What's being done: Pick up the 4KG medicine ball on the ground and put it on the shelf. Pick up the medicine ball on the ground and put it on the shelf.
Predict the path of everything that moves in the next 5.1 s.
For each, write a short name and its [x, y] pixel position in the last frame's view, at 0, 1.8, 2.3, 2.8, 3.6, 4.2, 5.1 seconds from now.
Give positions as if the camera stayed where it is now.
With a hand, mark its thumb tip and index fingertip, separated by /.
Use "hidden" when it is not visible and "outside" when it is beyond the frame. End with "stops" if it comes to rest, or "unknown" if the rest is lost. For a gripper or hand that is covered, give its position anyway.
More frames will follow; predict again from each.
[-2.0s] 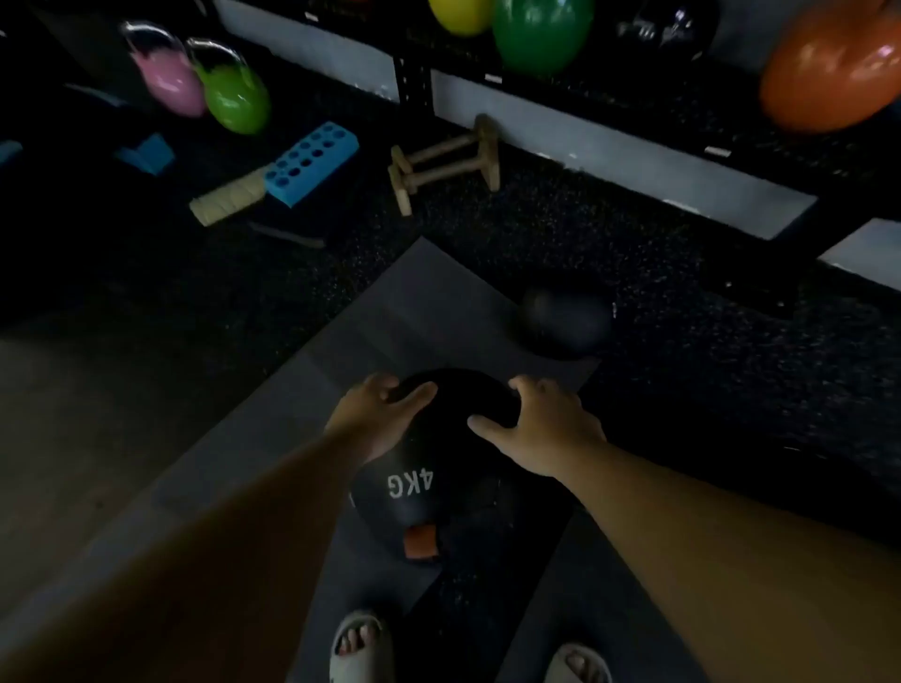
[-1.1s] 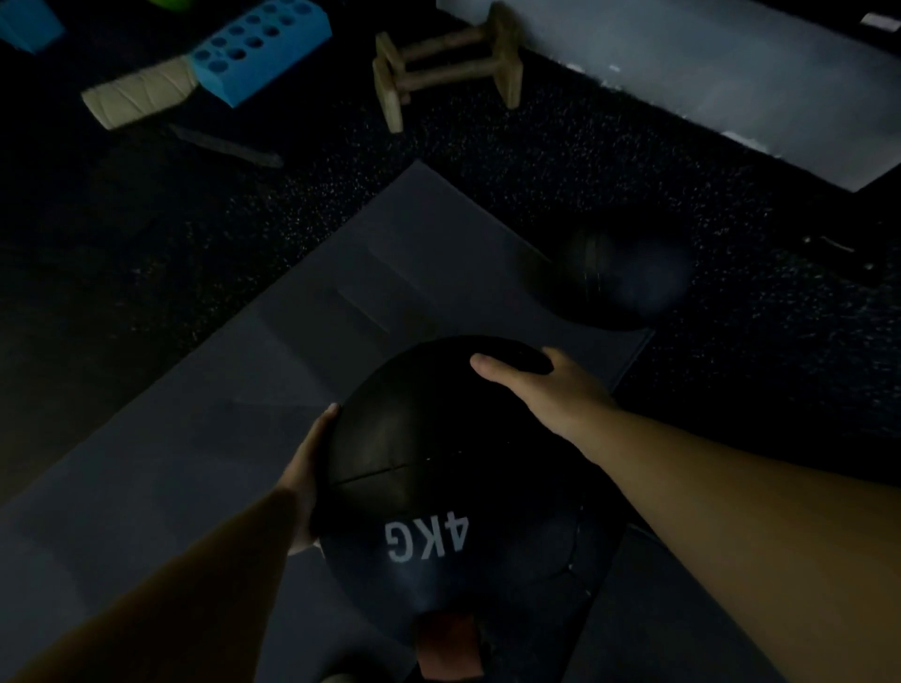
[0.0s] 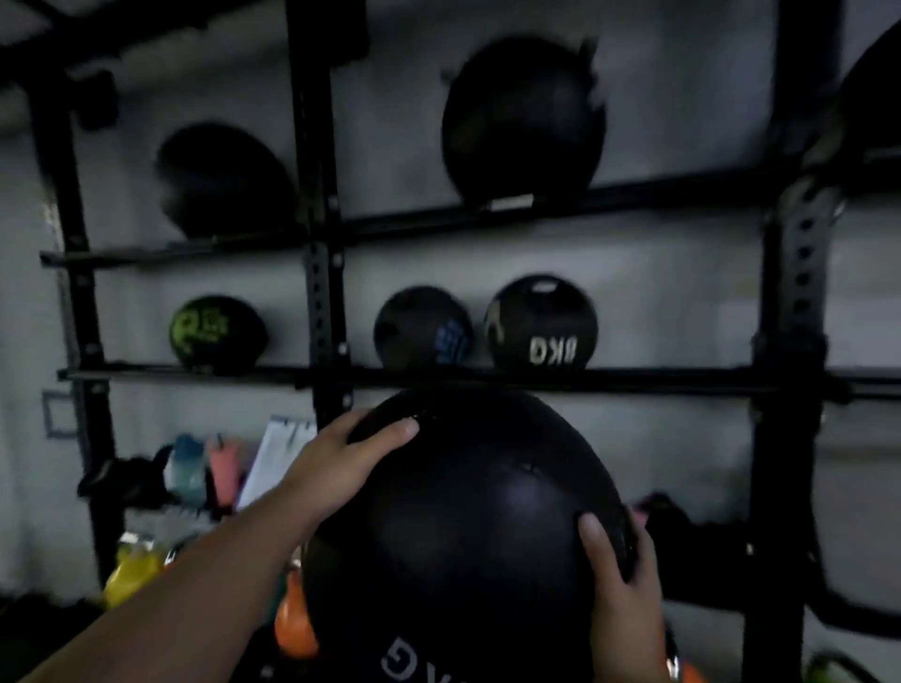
large black 4KG medicine ball with orange tag: [472, 542] [364, 128] [387, 160] [380, 153] stops
left hand: [423, 422]/[406, 424] [294, 94]/[296, 87] [353, 117]/[336, 100] [373, 192]/[361, 182] [530, 484]/[496, 470] outside outside
right hand: [562, 516]/[607, 501] [368, 83]/[399, 63] [383, 132]/[399, 117] [435, 196]/[453, 181] [647, 496]/[665, 479] outside outside

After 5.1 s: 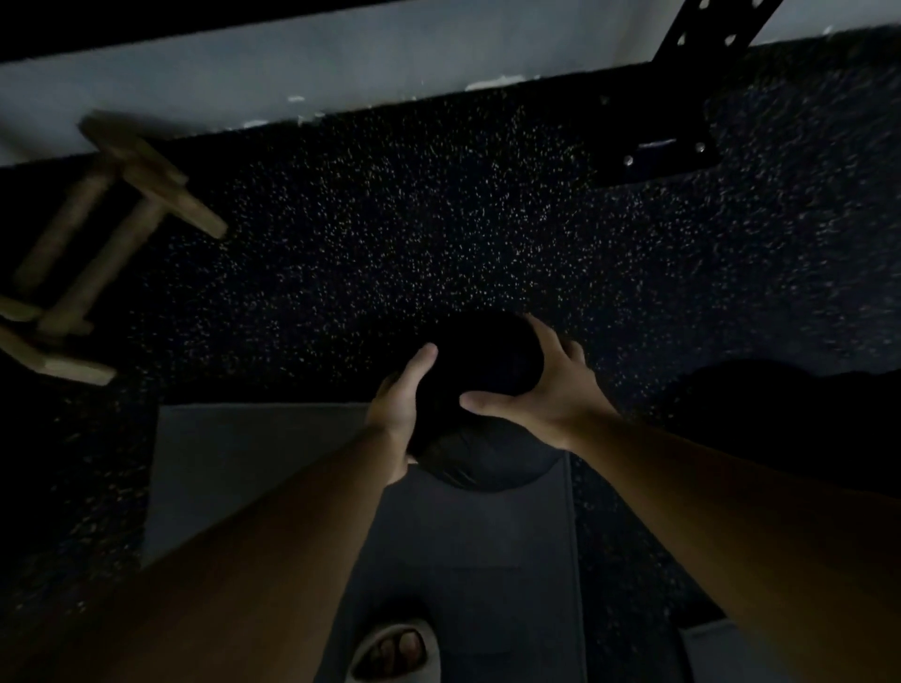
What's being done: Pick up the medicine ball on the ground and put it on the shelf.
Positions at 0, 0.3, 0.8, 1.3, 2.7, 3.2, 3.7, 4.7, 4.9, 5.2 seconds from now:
small plain black medicine ball: [486, 401] [518, 385] hidden hidden hidden hidden hidden hidden hidden hidden
left hand: [438, 345]/[439, 371] [485, 322]/[433, 332] unknown
right hand: [461, 403]/[524, 311] [516, 387]/[590, 291] unknown

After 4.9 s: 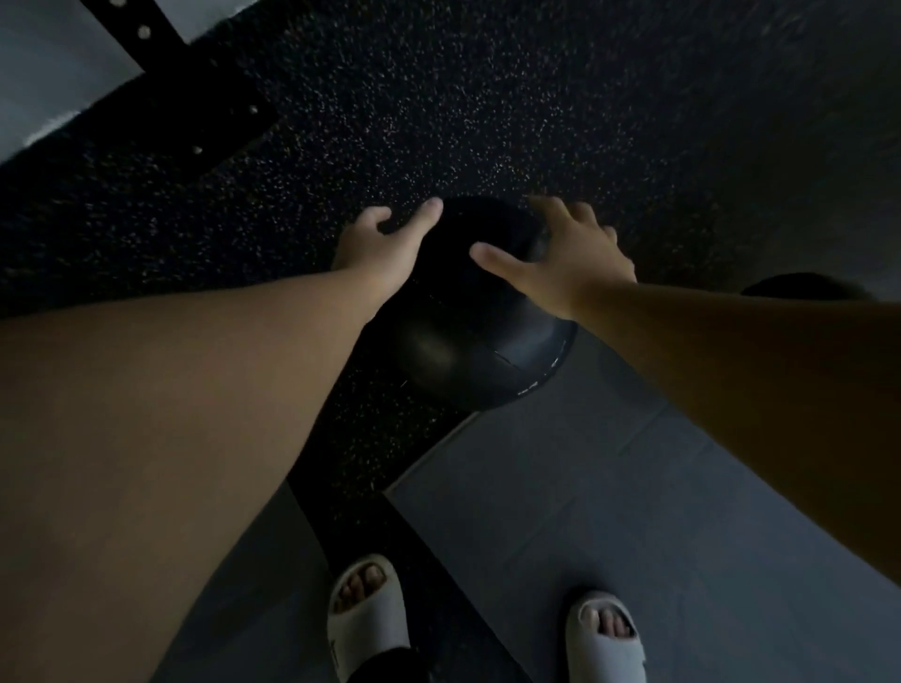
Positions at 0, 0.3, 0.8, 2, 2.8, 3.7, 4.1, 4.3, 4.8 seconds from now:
black stitched leather medicine ball: [479, 304] [457, 294] [445, 296] hidden hidden hidden hidden hidden hidden
left hand: [438, 194]/[398, 208] [411, 208]/[387, 238] [398, 228]/[399, 264] unknown
right hand: [472, 246]/[532, 197] [435, 251]/[514, 198] [460, 231]/[542, 220] unknown

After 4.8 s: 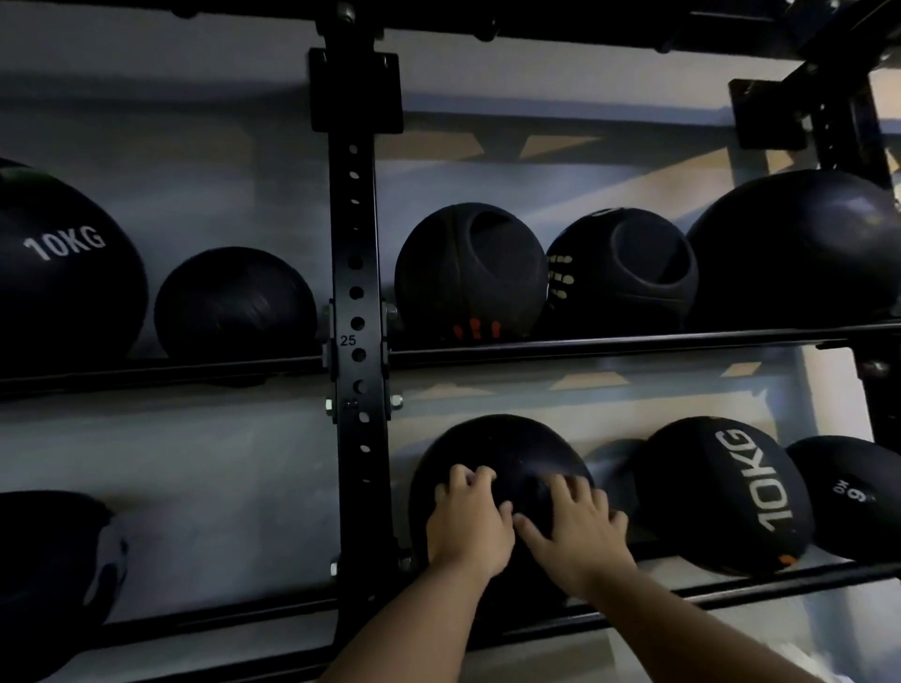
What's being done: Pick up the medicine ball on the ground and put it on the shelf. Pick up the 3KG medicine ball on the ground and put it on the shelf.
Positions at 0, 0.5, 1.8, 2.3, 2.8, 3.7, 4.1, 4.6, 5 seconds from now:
black stitched leather medicine ball: [504, 504] [529, 514] stops
left hand: [509, 494]/[493, 470] [609, 531]/[556, 477] unknown
right hand: [513, 509]/[539, 472] [654, 528]/[671, 476] unknown

